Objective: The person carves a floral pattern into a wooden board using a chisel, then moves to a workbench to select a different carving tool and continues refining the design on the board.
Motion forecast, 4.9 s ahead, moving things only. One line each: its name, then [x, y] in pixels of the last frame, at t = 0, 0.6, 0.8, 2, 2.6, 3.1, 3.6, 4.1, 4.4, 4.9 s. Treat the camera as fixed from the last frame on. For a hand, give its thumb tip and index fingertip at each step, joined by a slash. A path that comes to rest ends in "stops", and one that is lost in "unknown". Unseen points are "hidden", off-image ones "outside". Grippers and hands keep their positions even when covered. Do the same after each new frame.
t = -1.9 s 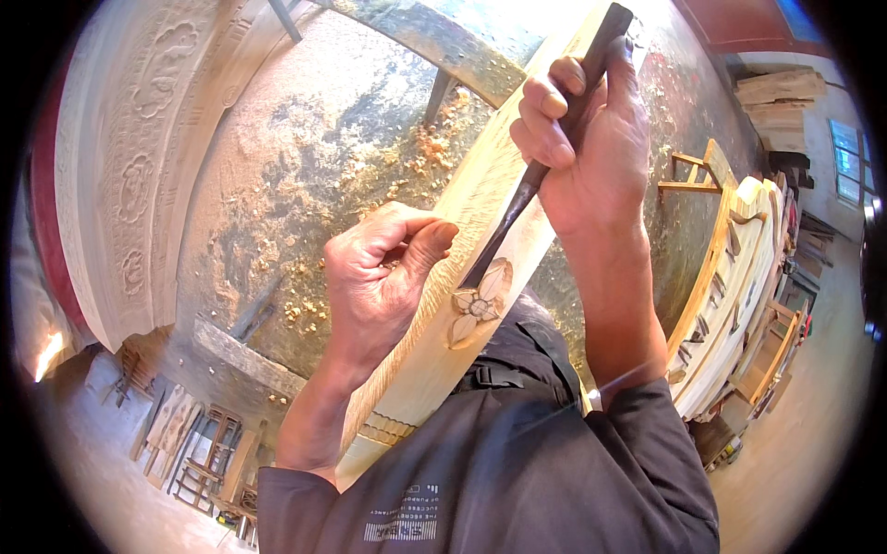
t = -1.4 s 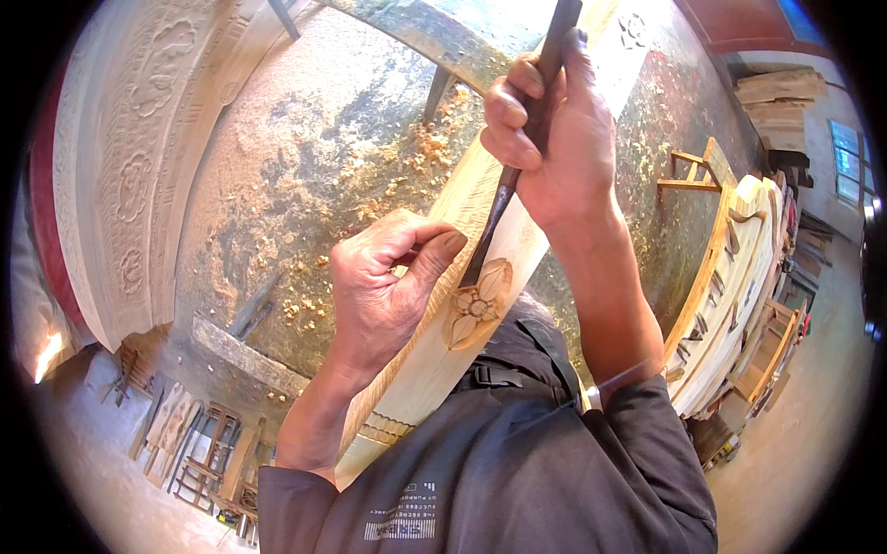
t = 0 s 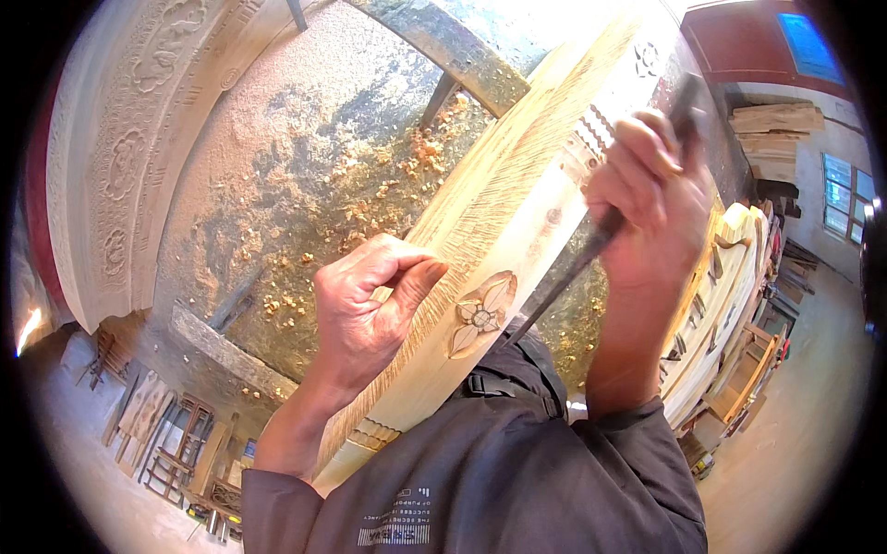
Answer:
wood-handled carving chisel: [607, 229] [662, 325] [652, 333] [565, 417] [557, 437] [522, 474] [473, 491] [451, 514] [449, 491] [587, 389]
left hand: [444, 266]/[433, 265] [434, 327]/[422, 315] [449, 351]/[436, 338] [471, 408]/[494, 380] [447, 417]/[469, 392] [412, 434]/[428, 421] [367, 442]/[373, 436] [376, 454]/[369, 447] [376, 442]/[373, 438] [488, 374]/[515, 351]
right hand: [697, 117]/[681, 153] [796, 264]/[737, 314] [794, 281]/[725, 331] [716, 486]/[607, 468] [686, 516]/[582, 488] outside/[546, 520] outside/[519, 534] outside outside [606, 404]/[607, 385]

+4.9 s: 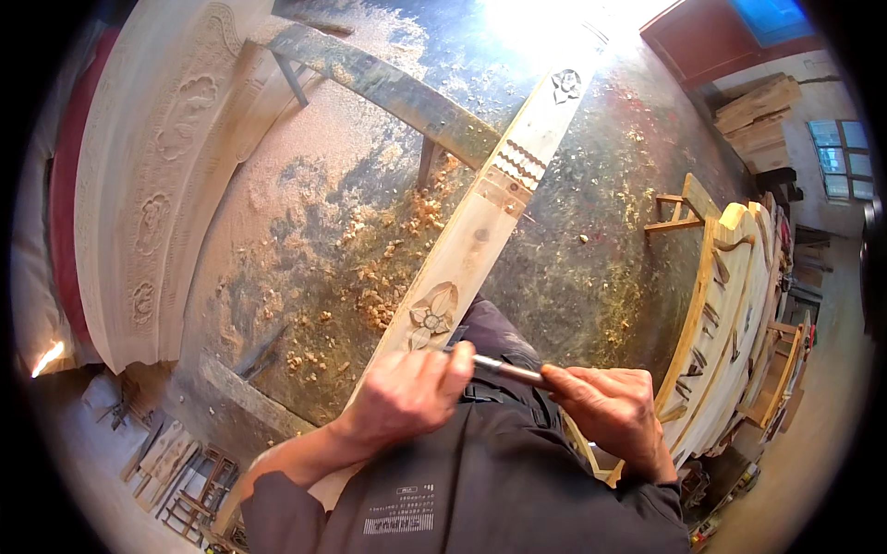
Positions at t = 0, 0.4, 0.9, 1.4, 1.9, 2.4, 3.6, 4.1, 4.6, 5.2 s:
wood-handled carving chisel: [534, 377] [535, 359] [536, 352] [542, 345] [545, 325] [541, 304] [544, 324] [545, 312] [540, 312] [542, 328]
left hand: [444, 368]/[460, 345] [482, 347]/[503, 316] [483, 343]/[504, 315] [488, 341]/[504, 310] [487, 336]/[506, 300] [484, 331]/[505, 290] [492, 337]/[507, 299] [487, 333]/[510, 293] [490, 331]/[504, 294] [491, 343]/[513, 309]
right hand: [562, 394]/[550, 370] [574, 398]/[571, 363] [582, 389]/[574, 357] [590, 374]/[581, 343] [602, 347]/[583, 318] [598, 312]/[579, 289] [607, 346]/[588, 317] [607, 329]/[587, 302] [596, 328]/[579, 303] [601, 348]/[587, 321]

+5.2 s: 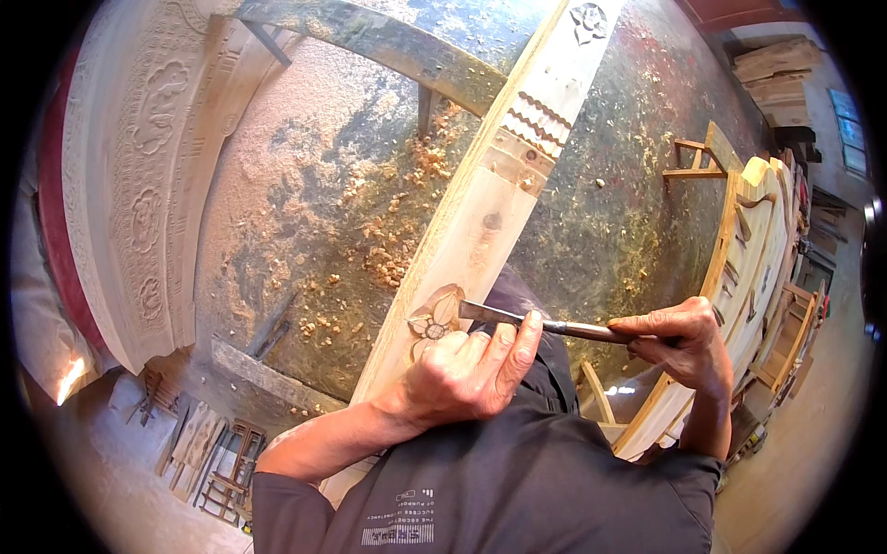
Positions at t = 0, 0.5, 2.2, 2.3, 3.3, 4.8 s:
wood-handled carving chisel: [565, 328] [564, 307] [575, 301] [575, 300] [519, 388] [330, 210]
left hand: [505, 347]/[532, 311] [510, 345]/[533, 308] [417, 410]/[434, 399] [417, 410]/[434, 400] [432, 401]/[418, 383] [403, 288]/[403, 277]
right hand: [630, 349]/[618, 320] [633, 318]/[616, 291] [612, 321]/[591, 315] [612, 320]/[591, 314] [576, 389]/[560, 364] [265, 73]/[277, 160]

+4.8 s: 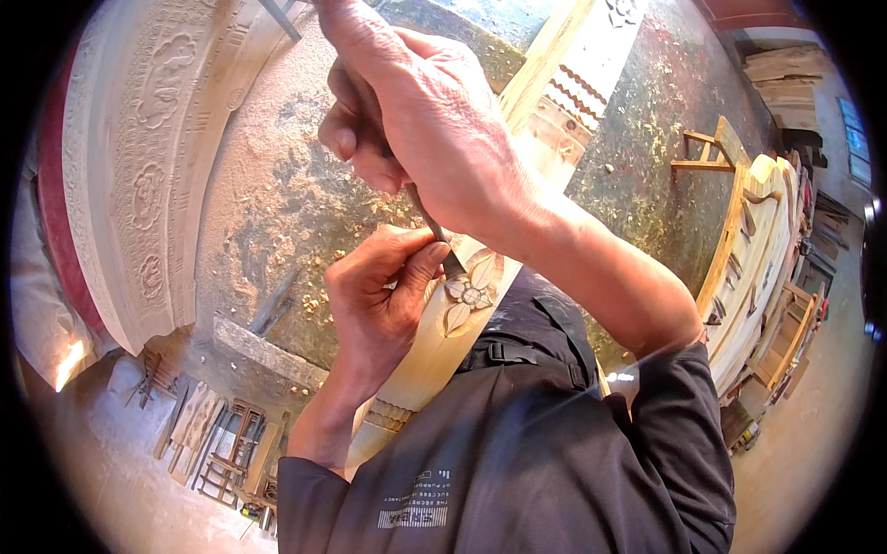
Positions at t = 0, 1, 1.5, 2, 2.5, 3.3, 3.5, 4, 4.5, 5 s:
wood-handled carving chisel: [388, 152] [370, 163] [379, 165] [387, 162] [397, 158] [390, 163] [385, 161] [540, 129] [508, 139] [486, 143]
left hand: [439, 251]/[439, 239] [432, 245]/[434, 240] [435, 246]/[435, 240] [433, 240]/[437, 235] [433, 237]/[439, 233] [428, 240]/[435, 237] [427, 238]/[434, 234] [387, 255]/[398, 251] [425, 277]/[421, 266] [442, 267]/[442, 256]
right hand: outside/[328, 98] [290, 35]/[309, 125] [295, 31]/[305, 119] [316, 31]/[334, 104] [336, 15]/[339, 92] [318, 28]/[329, 105] [321, 32]/[327, 100] outside outside/[506, 39] [539, 8]/[482, 53]

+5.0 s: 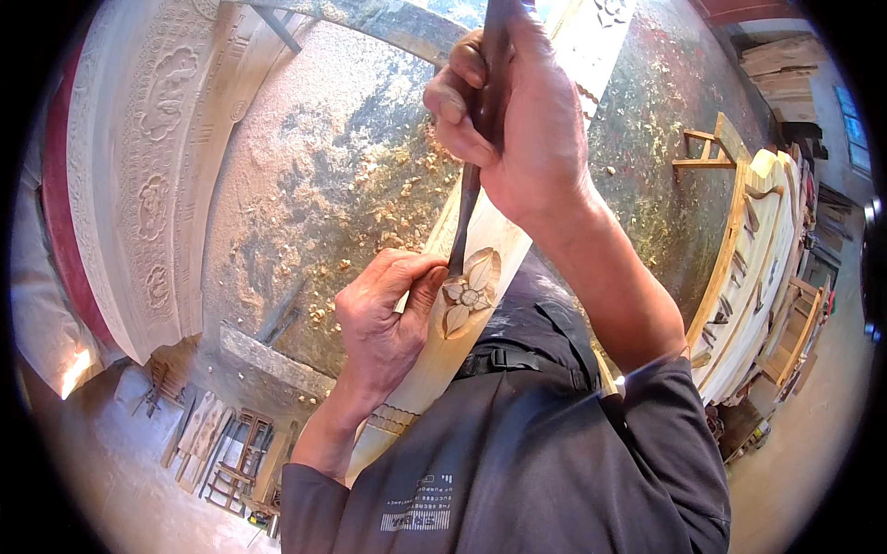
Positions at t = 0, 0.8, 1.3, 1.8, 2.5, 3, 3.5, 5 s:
wood-handled carving chisel: [477, 145] [465, 148] [540, 150] [530, 146] [341, 302] [335, 284] [333, 285] [340, 274]
left hand: [440, 270]/[440, 259] [431, 262]/[434, 256] [417, 296]/[419, 264] [425, 284]/[414, 281] [466, 426]/[450, 344] [465, 409]/[432, 301] [456, 405]/[412, 283] [431, 372]/[397, 277]
right hand: [523, 10]/[469, 57] [492, 31]/[463, 68] [672, 7]/[618, 62] outside/[604, 55] [226, 342]/[227, 319] [232, 319]/[246, 298] [221, 325]/[243, 299] [252, 292]/[265, 277]

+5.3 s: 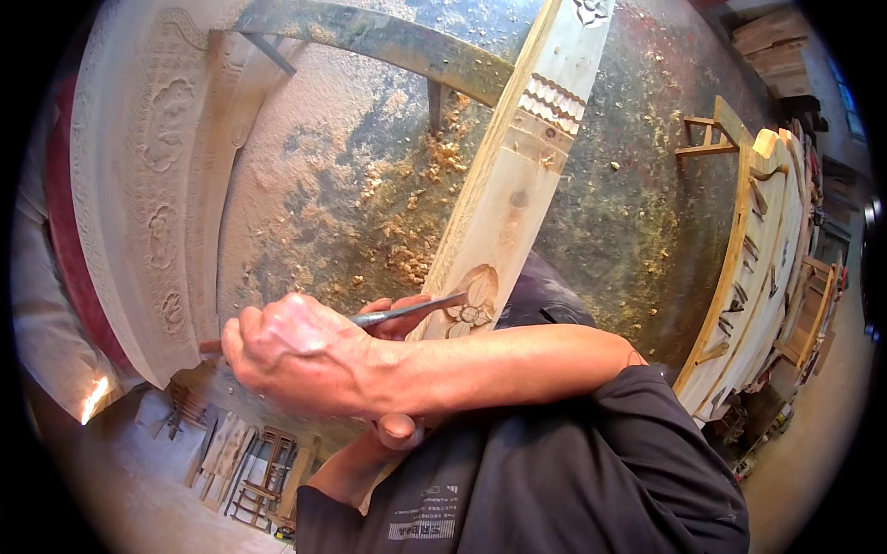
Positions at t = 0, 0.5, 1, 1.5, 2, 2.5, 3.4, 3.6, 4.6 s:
wood-handled carving chisel: [346, 323] [351, 445] [374, 450] [380, 449] [397, 411] [405, 403] [405, 398] stops
left hand: [468, 415]/[444, 343] [439, 434]/[435, 391] [457, 409]/[446, 393] [432, 407]/[415, 384] [287, 425]/[373, 377] [347, 448]/[408, 375] [366, 444]/[406, 377] [369, 445]/[404, 378] [363, 440]/[403, 376]
right hand: [262, 362]/[264, 344] [267, 491]/[290, 474] [304, 520]/[313, 495] [353, 502]/[340, 487] [384, 468]/[379, 448] [388, 469]/[376, 443] [387, 463]/[393, 450] [398, 453]/[401, 443] [394, 449]/[385, 450]

